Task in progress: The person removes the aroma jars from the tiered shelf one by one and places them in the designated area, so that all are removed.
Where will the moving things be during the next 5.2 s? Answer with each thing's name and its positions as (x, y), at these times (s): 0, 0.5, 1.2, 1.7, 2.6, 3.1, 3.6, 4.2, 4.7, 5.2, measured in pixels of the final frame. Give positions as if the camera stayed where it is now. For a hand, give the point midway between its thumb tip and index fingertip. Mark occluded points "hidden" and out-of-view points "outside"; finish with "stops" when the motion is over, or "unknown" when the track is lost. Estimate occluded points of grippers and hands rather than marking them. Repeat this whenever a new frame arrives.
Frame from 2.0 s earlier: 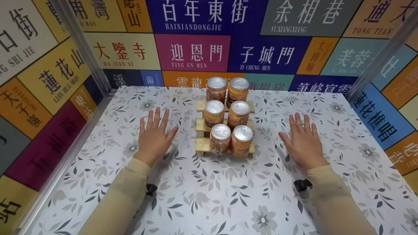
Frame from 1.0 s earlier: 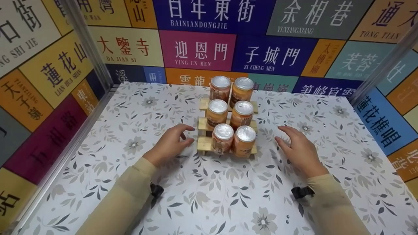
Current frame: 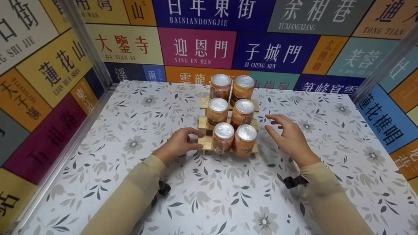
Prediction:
orange can-shaped aroma jar: (243, 89) (243, 89) (243, 89) (243, 88) (245, 88) (258, 92) (273, 98) (277, 114) (275, 119) (274, 120)
right hand: (270, 118) (265, 103) (256, 86) (251, 82) (252, 82) (265, 84) (283, 88) (285, 105) (282, 109) (283, 111)

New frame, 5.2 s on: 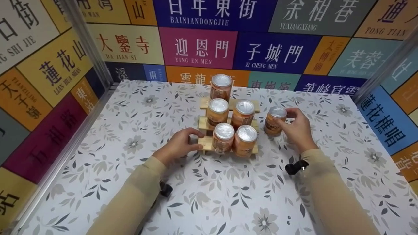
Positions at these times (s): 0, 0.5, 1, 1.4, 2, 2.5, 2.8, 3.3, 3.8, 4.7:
brown can-shaped aroma jar: (221, 87) (221, 87) (221, 87) (221, 87) (221, 87) (221, 87) (221, 87) (221, 87) (221, 87) (229, 89)
right hand: (284, 111) (285, 113) (289, 111) (289, 108) (273, 101) (258, 94) (248, 92) (235, 87) (228, 82) (234, 81)

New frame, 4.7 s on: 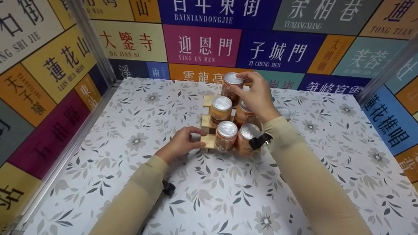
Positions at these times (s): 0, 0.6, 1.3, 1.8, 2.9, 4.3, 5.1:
brown can-shaped aroma jar: (233, 87) (245, 88) (253, 89) (274, 95) (304, 119) (300, 125) (300, 124)
right hand: (237, 79) (253, 79) (260, 81) (281, 84) (314, 107) (310, 115) (312, 113)

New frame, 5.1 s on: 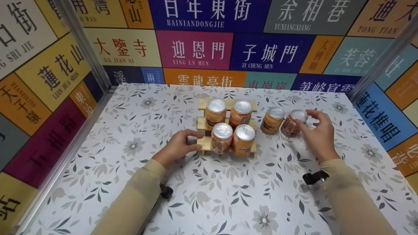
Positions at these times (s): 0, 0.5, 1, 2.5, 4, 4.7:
peach-orange can-shaped aroma jar: (241, 114) (241, 114) (241, 114) (241, 113) (247, 114) (265, 117)
right hand: (305, 112) (298, 116) (287, 117) (252, 107) (254, 105) (273, 108)

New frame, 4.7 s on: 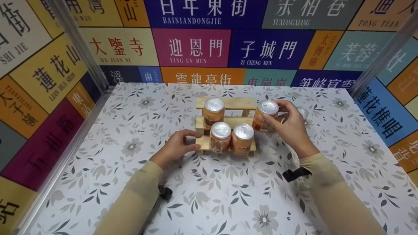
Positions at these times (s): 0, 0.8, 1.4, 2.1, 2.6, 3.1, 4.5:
peach-orange can-shaped aroma jar: (265, 116) (296, 118) (318, 121) (315, 124) stops
right hand: (272, 106) (306, 105) (327, 110) (324, 115) (324, 116) (321, 110) (260, 112)

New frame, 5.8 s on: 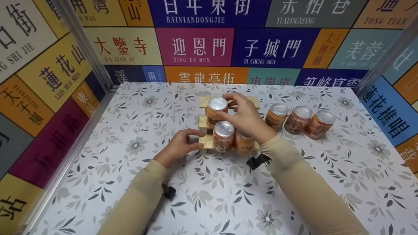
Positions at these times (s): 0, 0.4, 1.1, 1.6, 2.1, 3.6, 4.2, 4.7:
yellow-orange can-shaped aroma jar: (217, 111) (217, 111) (218, 110) (220, 106) (237, 103) (283, 128) (277, 133) (275, 134)
right hand: (223, 102) (223, 103) (223, 102) (226, 98) (244, 93) (290, 118) (285, 125) (284, 124)

